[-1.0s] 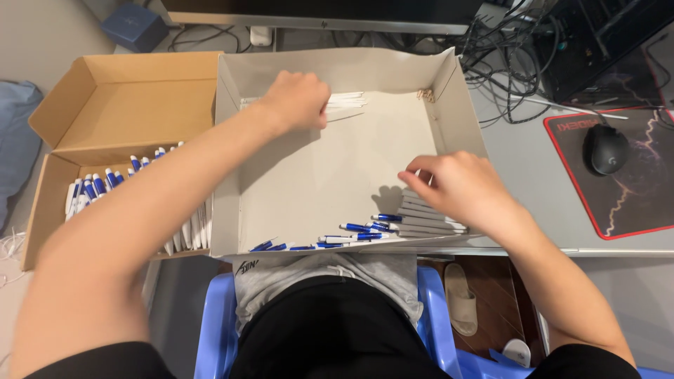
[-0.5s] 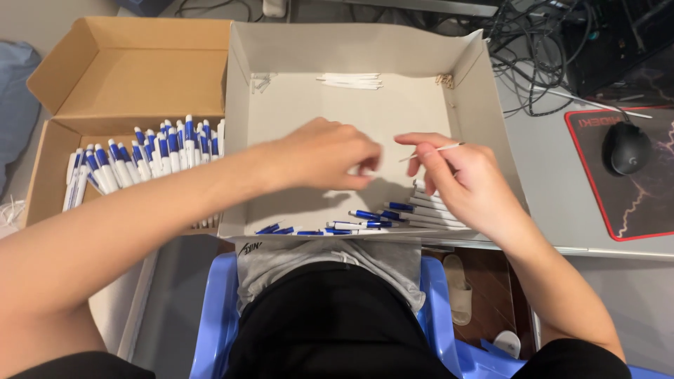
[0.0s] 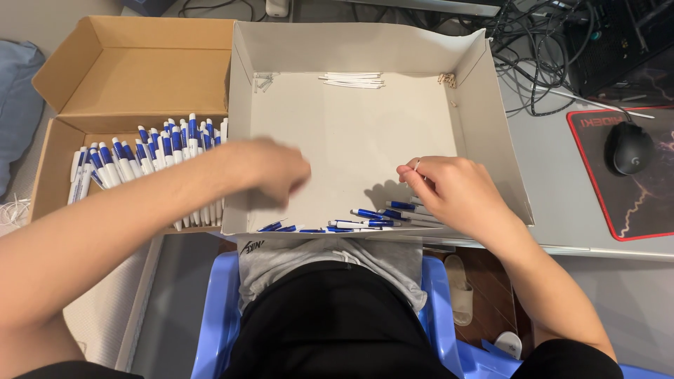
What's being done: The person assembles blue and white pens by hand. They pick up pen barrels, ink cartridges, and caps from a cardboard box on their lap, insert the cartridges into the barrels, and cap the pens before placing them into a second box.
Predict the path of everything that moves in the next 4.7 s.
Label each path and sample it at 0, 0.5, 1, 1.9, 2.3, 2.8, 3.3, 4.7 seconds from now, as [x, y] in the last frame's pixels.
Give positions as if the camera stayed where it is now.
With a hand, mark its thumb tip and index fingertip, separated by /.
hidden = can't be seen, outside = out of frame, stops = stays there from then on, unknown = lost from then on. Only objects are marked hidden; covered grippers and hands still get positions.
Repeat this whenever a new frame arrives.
thin white ink cartridge: [416, 166] [415, 168] [414, 167] [390, 177] [369, 187] [366, 190] [374, 193] [351, 147]
small metal spring: hidden hidden hidden [349, 181] [346, 185] [349, 189] [352, 192] [315, 137]
left hand: [280, 206]/[285, 195] [258, 78]/[265, 83] [252, 63]/[262, 68] [335, 184]/[342, 180] [331, 188]/[339, 187] [334, 193]/[341, 192] [340, 193]/[349, 193] [348, 155]/[350, 141]
right hand: [407, 168]/[410, 186] [405, 172]/[428, 197] [405, 171]/[424, 197] [396, 180]/[384, 179] [381, 188]/[365, 187] [378, 191]/[361, 190] [377, 196]/[366, 193] [395, 159]/[368, 162]

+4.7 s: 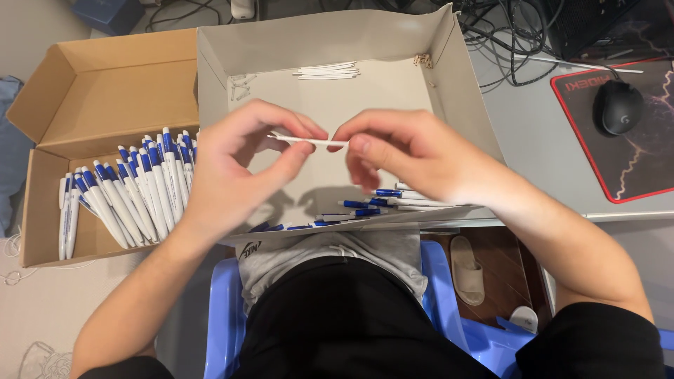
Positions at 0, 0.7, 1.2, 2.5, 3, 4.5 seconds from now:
thin white ink cartridge: [311, 141] [266, 132] [288, 136] [332, 173] hidden hidden
small metal spring: [273, 135] [262, 99] [311, 128] hidden hidden hidden
white pen barrel: hidden [427, 170] [422, 165] [371, 176] [368, 180] [288, 168]
left hand: [310, 149]/[308, 134] [270, 133]/[269, 123] [286, 142]/[294, 134] [312, 180]/[323, 169] [321, 185]/[336, 161] [267, 194]/[265, 191]
right hand: [355, 147]/[332, 154] [423, 154]/[428, 161] [425, 154]/[427, 166] [362, 185]/[357, 175] [356, 183]/[352, 177] [447, 83]/[439, 85]

